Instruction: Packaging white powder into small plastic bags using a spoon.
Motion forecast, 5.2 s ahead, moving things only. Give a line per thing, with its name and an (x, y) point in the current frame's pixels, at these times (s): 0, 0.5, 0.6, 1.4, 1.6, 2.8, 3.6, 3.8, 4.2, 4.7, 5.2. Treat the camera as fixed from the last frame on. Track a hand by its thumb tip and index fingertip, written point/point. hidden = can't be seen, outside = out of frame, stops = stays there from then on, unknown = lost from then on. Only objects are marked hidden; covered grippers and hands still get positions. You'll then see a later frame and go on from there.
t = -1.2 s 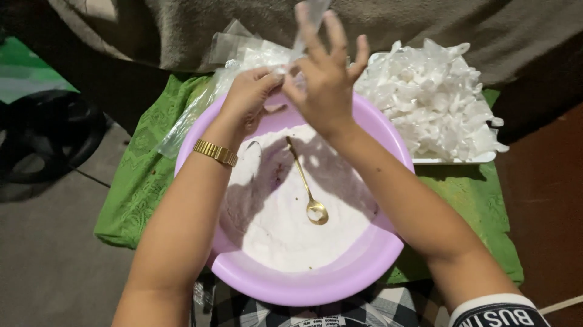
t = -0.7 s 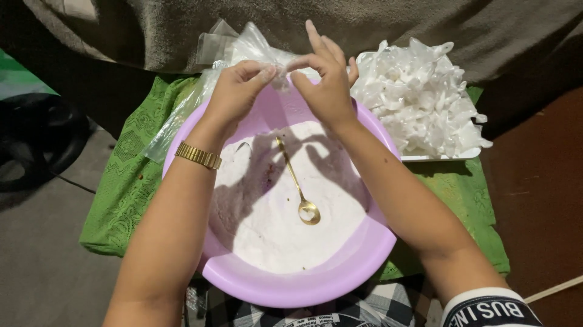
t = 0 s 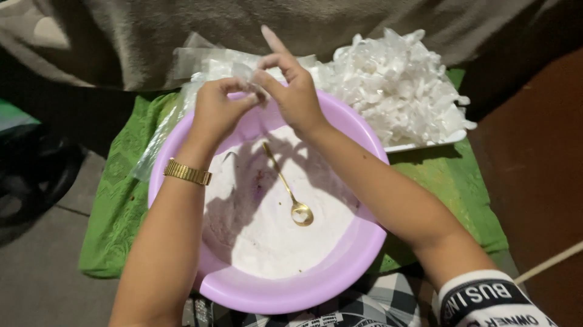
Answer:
small knotted plastic bag of powder: (250, 82) (369, 48) (389, 42) hidden hidden hidden hidden hidden hidden hidden hidden
long narrow clear plastic bag: hidden hidden hidden hidden hidden (228, 75) (196, 121) (196, 130) (195, 131) (193, 128) (192, 127)
gold spoon: (287, 186) (287, 186) (287, 186) (287, 186) (287, 186) (287, 186) (287, 186) (287, 187) (294, 185) (263, 165) (240, 182)
left hand: (264, 95)/(261, 93) (229, 76)/(216, 69) (224, 75)/(214, 71) (218, 117)/(217, 112) (223, 113)/(222, 111) (218, 71)/(215, 59) (205, 65)/(216, 85) (209, 68)/(211, 89) (221, 78)/(225, 90) (196, 60)/(199, 90) (214, 70)/(217, 84)
right hand: (259, 73)/(260, 71) (427, 16)/(429, 27) (397, 43)/(396, 31) (256, 81)/(257, 74) (251, 69)/(254, 62) (234, 141)/(231, 143) (273, 152)/(277, 153) (264, 151)/(273, 148) (274, 149)/(275, 151) (230, 130)/(227, 124) (228, 140)/(228, 144)

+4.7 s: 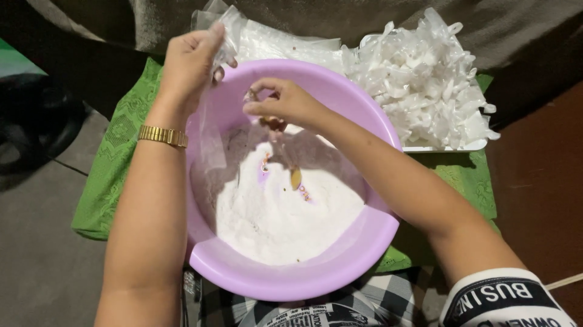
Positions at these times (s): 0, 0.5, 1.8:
long narrow clear plastic bag: (212, 98) (212, 97) (228, 97)
gold spoon: (281, 147) (254, 162) (351, 28)
left hand: (225, 24)/(225, 58) (243, 38)/(244, 54) (258, 71)/(263, 90)
right hand: (249, 106)/(246, 100) (245, 116)/(244, 121) outside

